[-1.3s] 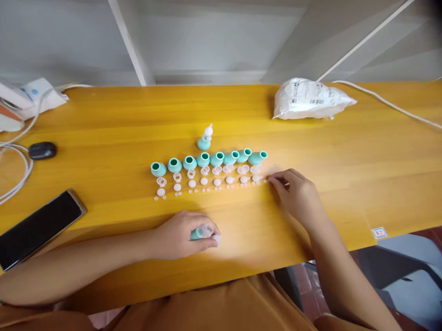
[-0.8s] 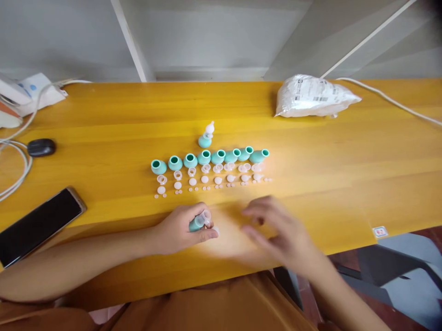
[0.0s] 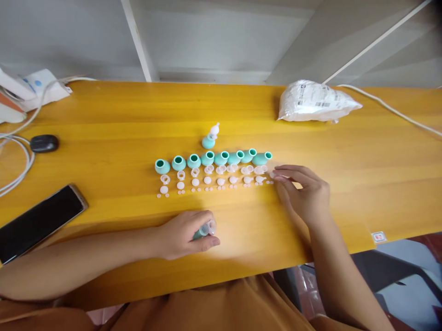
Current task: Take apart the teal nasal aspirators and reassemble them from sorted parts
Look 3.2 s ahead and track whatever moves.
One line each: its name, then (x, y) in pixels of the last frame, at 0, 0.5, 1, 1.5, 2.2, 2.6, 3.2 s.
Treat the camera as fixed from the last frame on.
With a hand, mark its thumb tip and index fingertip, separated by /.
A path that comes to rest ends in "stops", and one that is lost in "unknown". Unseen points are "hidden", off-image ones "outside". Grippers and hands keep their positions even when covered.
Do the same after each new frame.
teal aspirator bulb: (200, 233) (200, 232) (203, 237) (201, 267) (207, 259) (208, 266) hidden
clear plastic aspirator collar: (209, 227) (209, 226) (214, 228) (218, 241) (224, 262) (222, 264) (224, 258)
left hand: (219, 241)/(207, 236) (218, 240)/(207, 234) (205, 251)/(221, 222) (208, 318)/(219, 249) (215, 267)/(223, 247) (213, 271)/(223, 269) (211, 259)/(220, 270)
right hand: (280, 175)/(275, 174) (276, 179)/(269, 178) (236, 242)/(230, 217) (221, 277)/(210, 272) (235, 263)/(225, 268) (230, 265)/(222, 268) (227, 261)/(226, 259)

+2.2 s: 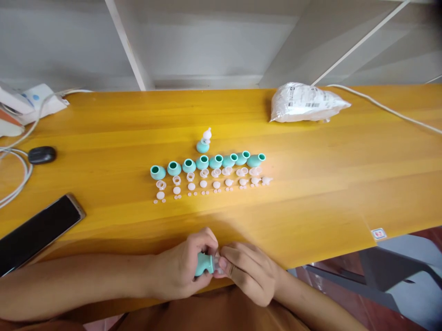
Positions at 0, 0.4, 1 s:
left hand: (212, 272)/(218, 251) (210, 276)/(220, 273) (208, 264)/(217, 274)
right hand: (231, 266)/(222, 273) (227, 269)/(219, 273) (223, 265)/(222, 263)

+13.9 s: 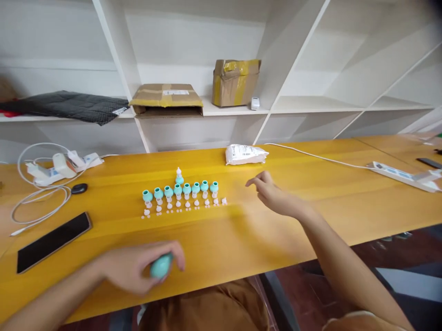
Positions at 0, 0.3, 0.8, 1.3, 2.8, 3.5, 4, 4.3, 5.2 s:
teal aspirator bulb: (161, 267) (196, 254) (193, 250) (195, 247) (197, 240) (196, 238) (248, 173) (227, 185) (226, 185)
clear plastic aspirator collar: hidden (233, 176) (233, 177) (232, 187) (225, 194) stops
left hand: (164, 289)/(180, 273) (198, 276)/(210, 262) (195, 265)/(205, 256) (195, 262)/(206, 254) (199, 255)/(213, 231) (200, 268)/(207, 212) (198, 246)/(207, 217) (201, 245)/(208, 224) (181, 176)/(184, 164)
right hand: (256, 194)/(246, 186) (235, 175)/(234, 171) (229, 177)/(230, 173) (230, 192)/(224, 184) (230, 187)/(226, 187) (205, 240)/(203, 230) (251, 179)/(251, 177) (230, 184)/(230, 185) (237, 179)/(235, 178)

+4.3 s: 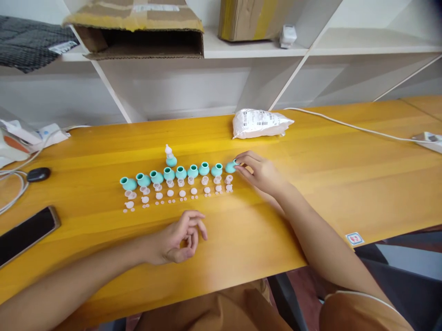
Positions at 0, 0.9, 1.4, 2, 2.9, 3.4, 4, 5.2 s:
teal aspirator bulb with clear collar: (171, 161) (171, 161) (180, 195) (197, 257) (196, 263) (190, 266) (183, 261) (179, 244)
white aspirator nozzle: (168, 150) (168, 150) (177, 177) (192, 224) (194, 227) (198, 228) (203, 233) (193, 237)
left hand: (195, 257)/(205, 221) (169, 157)/(172, 139) unknown
right hand: (236, 167)/(235, 167) (246, 159)/(243, 157) (255, 165)/(247, 166) (205, 238)/(192, 233) (247, 187)/(248, 191) (240, 188)/(242, 192) (210, 231)/(202, 226) (195, 231)/(197, 234)

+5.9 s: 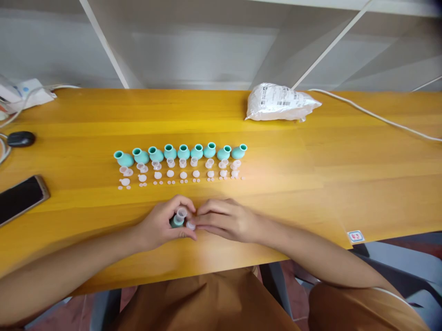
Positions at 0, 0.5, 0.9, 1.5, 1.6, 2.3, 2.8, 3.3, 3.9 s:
teal aspirator bulb with clear collar: (178, 221) (179, 222) (180, 220) (180, 221) (180, 221) (181, 221) (181, 223) (182, 229) (182, 234)
white aspirator nozzle: (191, 224) (192, 226) (192, 224) (194, 225) (193, 226) (194, 226) (226, 196) (263, 160) (244, 172)
left hand: (199, 236)/(192, 213) (201, 240)/(190, 217) (200, 233)/(189, 217) (200, 232)/(190, 225) (200, 231)/(190, 225) (201, 235)/(191, 218) (202, 244)/(191, 219) (197, 245)/(196, 221) (193, 239)/(192, 229)
right hand: (201, 233)/(191, 228) (199, 235)/(193, 230) (200, 234)/(195, 230) (258, 170)/(256, 174) (252, 174)/(251, 177) (232, 194)/(227, 191) (198, 231)/(196, 230) (263, 166)/(256, 163) (246, 174)/(244, 173)

